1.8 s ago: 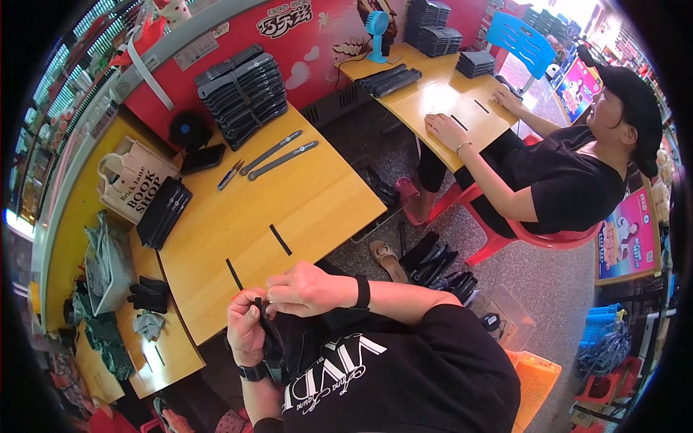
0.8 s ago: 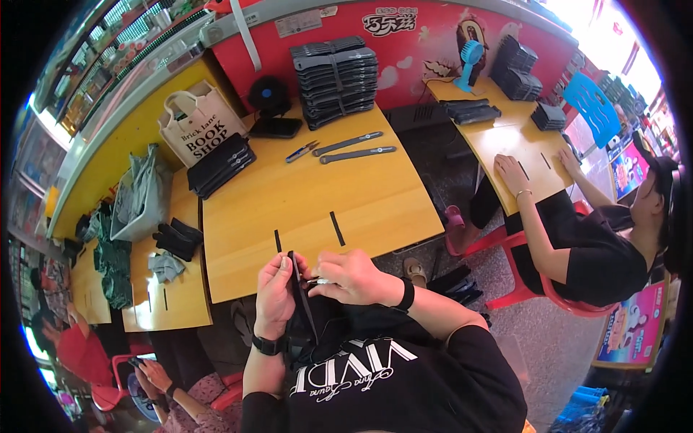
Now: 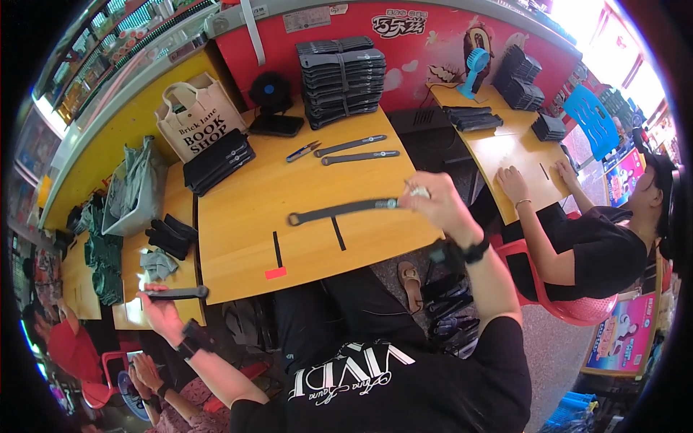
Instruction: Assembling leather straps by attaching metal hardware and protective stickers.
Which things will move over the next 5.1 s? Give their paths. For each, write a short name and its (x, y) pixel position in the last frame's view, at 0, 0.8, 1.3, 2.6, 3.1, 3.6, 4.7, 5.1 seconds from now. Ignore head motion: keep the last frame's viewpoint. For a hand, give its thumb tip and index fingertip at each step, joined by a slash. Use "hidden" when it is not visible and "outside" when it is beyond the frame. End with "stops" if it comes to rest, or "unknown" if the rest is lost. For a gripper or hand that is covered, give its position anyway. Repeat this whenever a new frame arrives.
bunch of dark gray straps: (175, 293) (257, 290) (263, 289) (271, 296) (294, 294) (298, 295) (299, 271) (311, 275)
gray strap with logo: (344, 208) (367, 175) (364, 172) (369, 165) stops
small metal tool with white-wrapped handle: (417, 191) (379, 180) (373, 171) (368, 200) (314, 273) (314, 275) (323, 271) (325, 276)
left hand: (139, 292)/(146, 284) (224, 259)/(238, 253) (236, 258)/(250, 252) (247, 261)/(261, 252) (286, 268)/(297, 259) (289, 270)/(301, 261) (306, 274)/(307, 282) (314, 283)/(311, 281)
right hand: (399, 203)/(403, 202) (383, 193)/(378, 185) (380, 178)/(375, 166) (371, 205)/(365, 190) (314, 280)/(304, 269) (314, 280)/(311, 276) (329, 269)/(318, 265) (328, 271)/(321, 257)

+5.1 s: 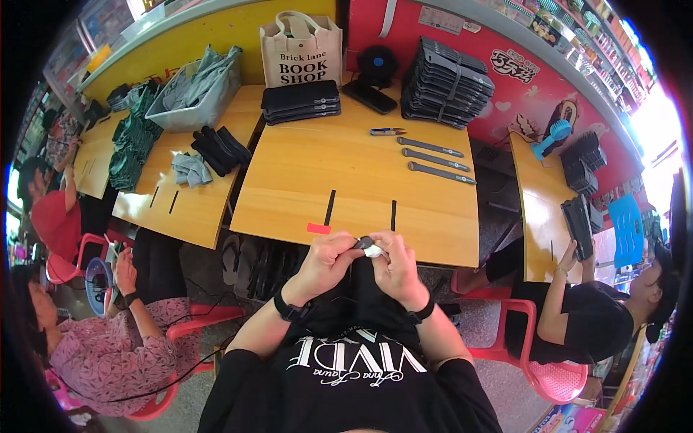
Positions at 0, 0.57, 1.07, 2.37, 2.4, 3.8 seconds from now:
bunch of dark gray straps: (361, 244) (344, 247) (343, 237) (328, 269) (328, 269) (240, 218)
small metal tool with white-wrapped handle: (372, 251) (383, 245) (372, 246) (354, 268) (354, 268) (375, 303)
left hand: (359, 253)/(358, 250) (347, 250)/(346, 246) (348, 234)/(356, 234) (350, 257)/(357, 261) (351, 257)/(358, 263) (209, 198)/(218, 199)
right hand: (375, 247)/(379, 231) (382, 246)/(387, 227) (372, 248)/(377, 229) (363, 262)/(375, 264) (363, 262)/(374, 264) (374, 304)/(394, 308)

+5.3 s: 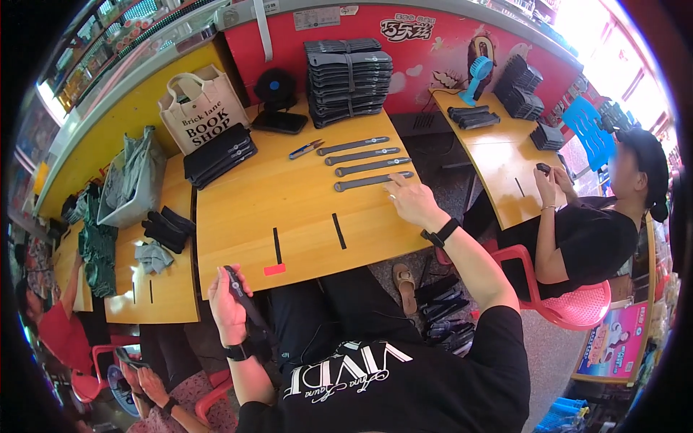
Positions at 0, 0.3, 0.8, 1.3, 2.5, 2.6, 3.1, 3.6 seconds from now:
bunch of dark gray straps: (246, 300) (259, 307) (281, 310) (285, 308) (285, 307) (285, 307) (285, 309) (292, 292)
small metal tool with white-wrapped handle: (392, 196) (379, 208) (303, 294) (299, 292) (298, 290) (299, 290) (301, 295) (304, 293)
left hand: (218, 268)/(235, 268) (236, 273)/(253, 271) (268, 282)/(282, 272) (272, 282)/(290, 281) (272, 282)/(291, 282) (273, 283)/(292, 282) (281, 288)/(296, 287) (293, 296)/(290, 304)
right hand: (394, 197)/(386, 188) (379, 214)/(375, 200) (308, 300)/(295, 290) (301, 294)/(299, 292) (299, 292)/(298, 296) (299, 293)/(299, 297) (302, 296)/(302, 300) (317, 294)/(309, 286)

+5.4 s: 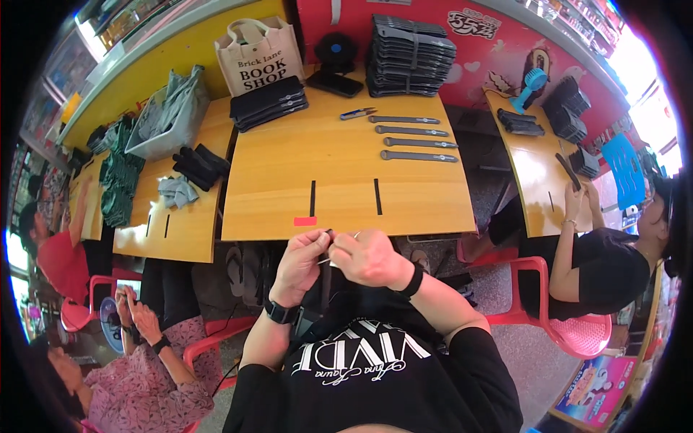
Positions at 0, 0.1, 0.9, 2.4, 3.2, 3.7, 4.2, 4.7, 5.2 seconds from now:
bunch of dark gray straps: (326, 265) (308, 250) (242, 259) (269, 235) (321, 287) (329, 284) (329, 283) (330, 282) (336, 278)
gray strap with logo: hidden hidden (437, 209) (281, 152) (289, 150) stops
small metal tool with white-wrapped handle: (331, 260) (324, 284) (487, 193) (321, 156) (343, 276) (349, 271) (346, 278) (345, 284) (345, 277)
left hand: (324, 232)/(335, 236) (285, 215)/(294, 218) (214, 221)/(229, 222) (251, 197)/(264, 193) (314, 258)/(333, 259) (323, 258)/(343, 261) (331, 266)/(343, 270) (327, 286)/(319, 285) (336, 280)/(339, 268)
right hand: (339, 255)/(345, 256) (333, 279)/(341, 275) (475, 202)/(481, 205) (313, 168)/(311, 152) (344, 282)/(338, 278) (350, 275)/(347, 277) (349, 275)/(345, 277) (358, 284)/(352, 276) (348, 279)/(359, 280)

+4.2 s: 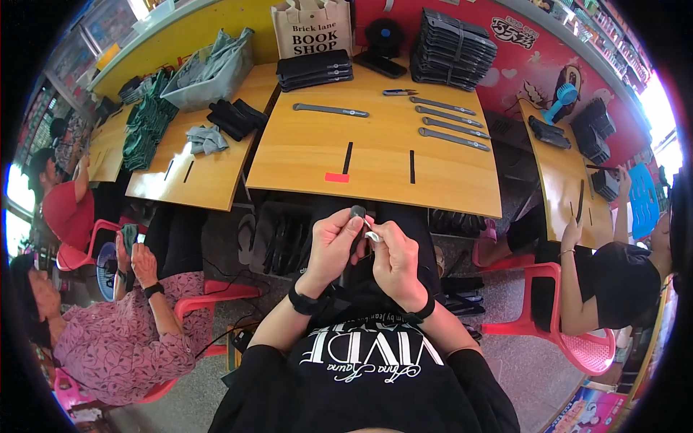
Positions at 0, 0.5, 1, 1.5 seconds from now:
small metal tool with white-wrapped handle: (372, 235) (370, 242) (369, 238) (358, 227)
left hand: (358, 219)/(370, 227) (349, 243)/(341, 240) (360, 239)/(365, 227) (345, 217)/(351, 214)
right hand: (376, 233)/(371, 233) (383, 245)/(379, 234) (372, 240)/(383, 242) (362, 231)/(371, 238)

